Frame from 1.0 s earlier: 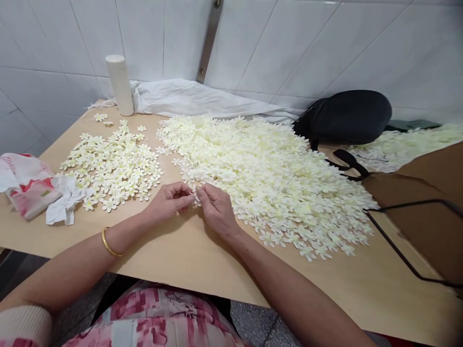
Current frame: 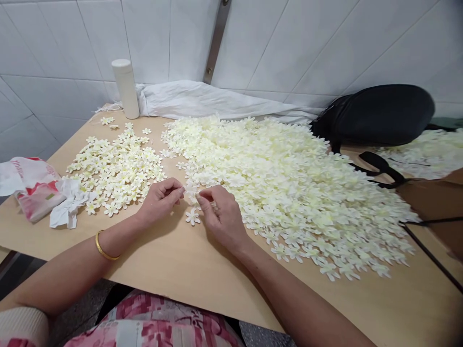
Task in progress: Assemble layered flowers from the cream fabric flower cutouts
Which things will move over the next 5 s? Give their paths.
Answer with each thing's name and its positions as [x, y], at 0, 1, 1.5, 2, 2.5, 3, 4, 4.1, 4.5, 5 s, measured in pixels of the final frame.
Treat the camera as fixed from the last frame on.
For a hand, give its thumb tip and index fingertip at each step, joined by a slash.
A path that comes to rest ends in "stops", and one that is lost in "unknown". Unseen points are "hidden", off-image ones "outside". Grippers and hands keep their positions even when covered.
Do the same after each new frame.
cream fabric flower cutout: [192, 216] [192, 216] [192, 216] [192, 216] [192, 216] [192, 216] [192, 216] [192, 216] [192, 216] [189, 206]
cream fabric flower cutout: hidden [194, 196] [192, 196] [192, 198] [191, 195] [186, 195] [226, 176] [243, 164] hidden hidden
left hand: [184, 190]/[183, 197] [193, 197]/[189, 205] [192, 193]/[189, 202] [194, 199]/[187, 202] [193, 200]/[189, 203] [190, 198]/[193, 191] [188, 187]/[185, 194] stops
right hand: [199, 197]/[198, 202] [205, 192]/[198, 193] [202, 197]/[201, 205] [201, 198]/[200, 207] [200, 204]/[190, 207] [196, 204]/[190, 207] [231, 175]/[227, 182] [248, 164]/[243, 171] [274, 155]/[269, 151] [194, 215]/[195, 221]

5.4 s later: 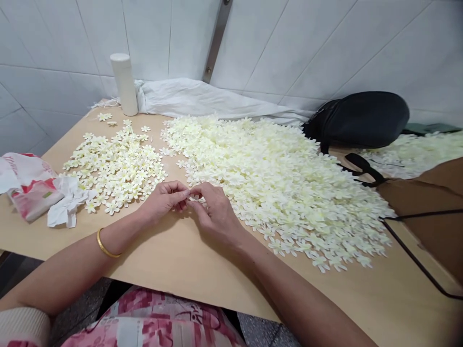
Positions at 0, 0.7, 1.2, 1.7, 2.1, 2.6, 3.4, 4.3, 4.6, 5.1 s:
cream fabric flower cutout: [190, 197] [198, 196] [193, 194] [197, 195] [193, 196] [191, 197] [200, 192] [193, 220] stops
cream fabric flower cutout: hidden hidden hidden hidden hidden hidden hidden [205, 196] [197, 198] [181, 174]
left hand: [195, 192]/[190, 199] [200, 196]/[195, 200] [194, 198]/[188, 200] [197, 194]/[195, 199] [194, 197]/[187, 199] [199, 201]/[190, 205] [208, 198]/[200, 206] [197, 214]/[188, 215] [197, 200]/[189, 204] [182, 177]/[172, 179]
right hand: [194, 200]/[190, 199] [199, 188]/[205, 202] [193, 194]/[195, 198] [199, 187]/[206, 202] [196, 191]/[199, 204] [198, 195]/[197, 204] [206, 183]/[215, 202] [205, 186]/[211, 203] [199, 188]/[207, 207] [175, 219]/[178, 221]

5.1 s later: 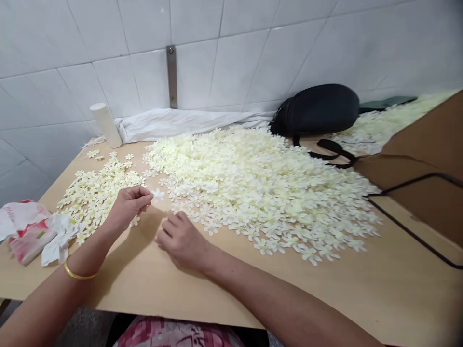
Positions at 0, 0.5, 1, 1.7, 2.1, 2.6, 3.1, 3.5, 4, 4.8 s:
cream fabric flower cutout: [177, 236] [177, 236] [177, 236] [169, 220] [170, 214] [174, 214] [177, 206] [176, 209] [177, 212] [174, 207]
cream fabric flower cutout: [157, 196] [189, 181] hidden hidden hidden hidden hidden hidden hidden hidden
left hand: [158, 198]/[151, 201] [189, 179]/[185, 182] [168, 195]/[165, 199] [166, 220]/[165, 224] [169, 217]/[166, 216] [176, 215]/[172, 221] [178, 202]/[175, 213] [174, 210]/[172, 217] [175, 205]/[175, 214] [174, 209]/[171, 213]
right hand: [160, 238]/[164, 239] [159, 243]/[166, 246] [185, 208]/[180, 214] [175, 219]/[174, 225] [177, 215]/[172, 208] [178, 212]/[177, 218] [183, 206]/[180, 211] [179, 205]/[175, 207] [179, 204]/[187, 214] [175, 210]/[177, 213]

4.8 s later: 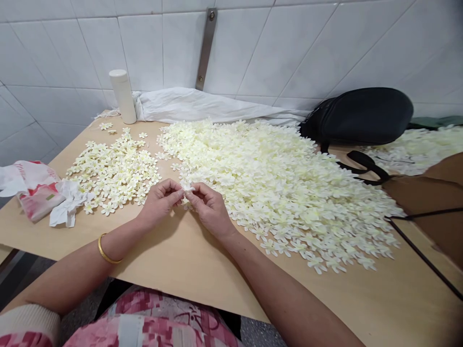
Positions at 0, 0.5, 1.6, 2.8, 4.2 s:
cream fabric flower cutout: [186, 191] [185, 197] hidden hidden [169, 232]
left hand: [186, 193]/[182, 197] [182, 197]/[183, 197] [179, 183]/[171, 188] [256, 177]/[251, 183] [154, 225]/[165, 220]
right hand: [187, 194]/[187, 198] [193, 195]/[187, 200] [171, 213]/[173, 215] [169, 221]/[158, 219] [180, 209]/[173, 210]

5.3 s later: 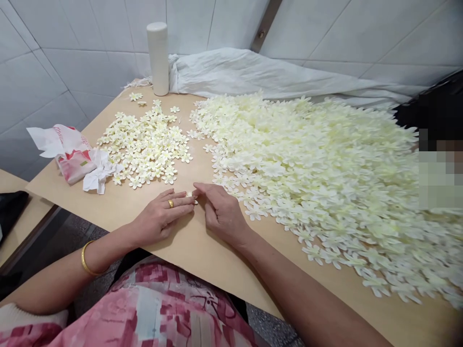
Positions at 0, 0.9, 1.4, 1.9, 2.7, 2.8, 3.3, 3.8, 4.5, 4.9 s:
cream fabric flower cutout: hidden hidden hidden hidden hidden hidden hidden hidden [210, 177] [228, 171]
left hand: [180, 215]/[196, 212] [198, 236]/[202, 220] [197, 239]/[199, 219] [197, 244]/[202, 219] [224, 177]/[223, 169] [233, 181]/[229, 172] [245, 201]/[244, 179] [213, 162]/[212, 169] [210, 172]/[205, 182] [229, 162]/[216, 177]
right hand: [206, 198]/[190, 189] [202, 211]/[186, 201] [221, 204]/[202, 189] [216, 211]/[199, 195] [243, 192]/[239, 175] [251, 191]/[246, 174] [256, 190]/[247, 175] [214, 207]/[209, 207] [210, 198]/[203, 200] [235, 163]/[229, 176]

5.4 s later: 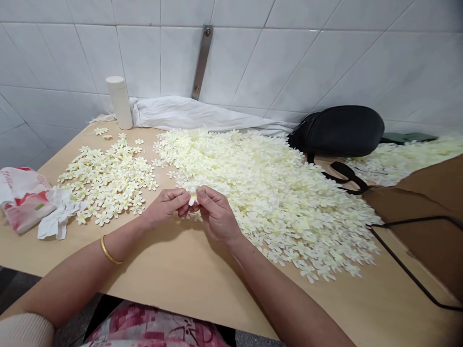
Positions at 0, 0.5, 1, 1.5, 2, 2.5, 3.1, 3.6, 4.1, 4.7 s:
cream fabric flower cutout: [192, 197] [191, 198] [183, 193] [184, 196] [182, 205] [183, 191] [183, 202] [185, 202] [186, 196] [189, 192]
left hand: [191, 194]/[181, 211] [186, 203]/[195, 190] [185, 197]/[181, 199] [183, 201]/[178, 201] [181, 205]/[178, 207] [186, 195]/[180, 200] [184, 204]/[182, 201] [184, 203]/[180, 204] [186, 197]/[181, 198] [181, 184]/[182, 196]
right hand: [196, 190]/[195, 208] [194, 186]/[195, 204] [188, 193]/[184, 193] [184, 201]/[186, 200] [189, 206]/[182, 211] [182, 196]/[183, 197] [182, 205]/[185, 208] [185, 204]/[187, 210] [193, 198]/[186, 200] [190, 193]/[190, 199]

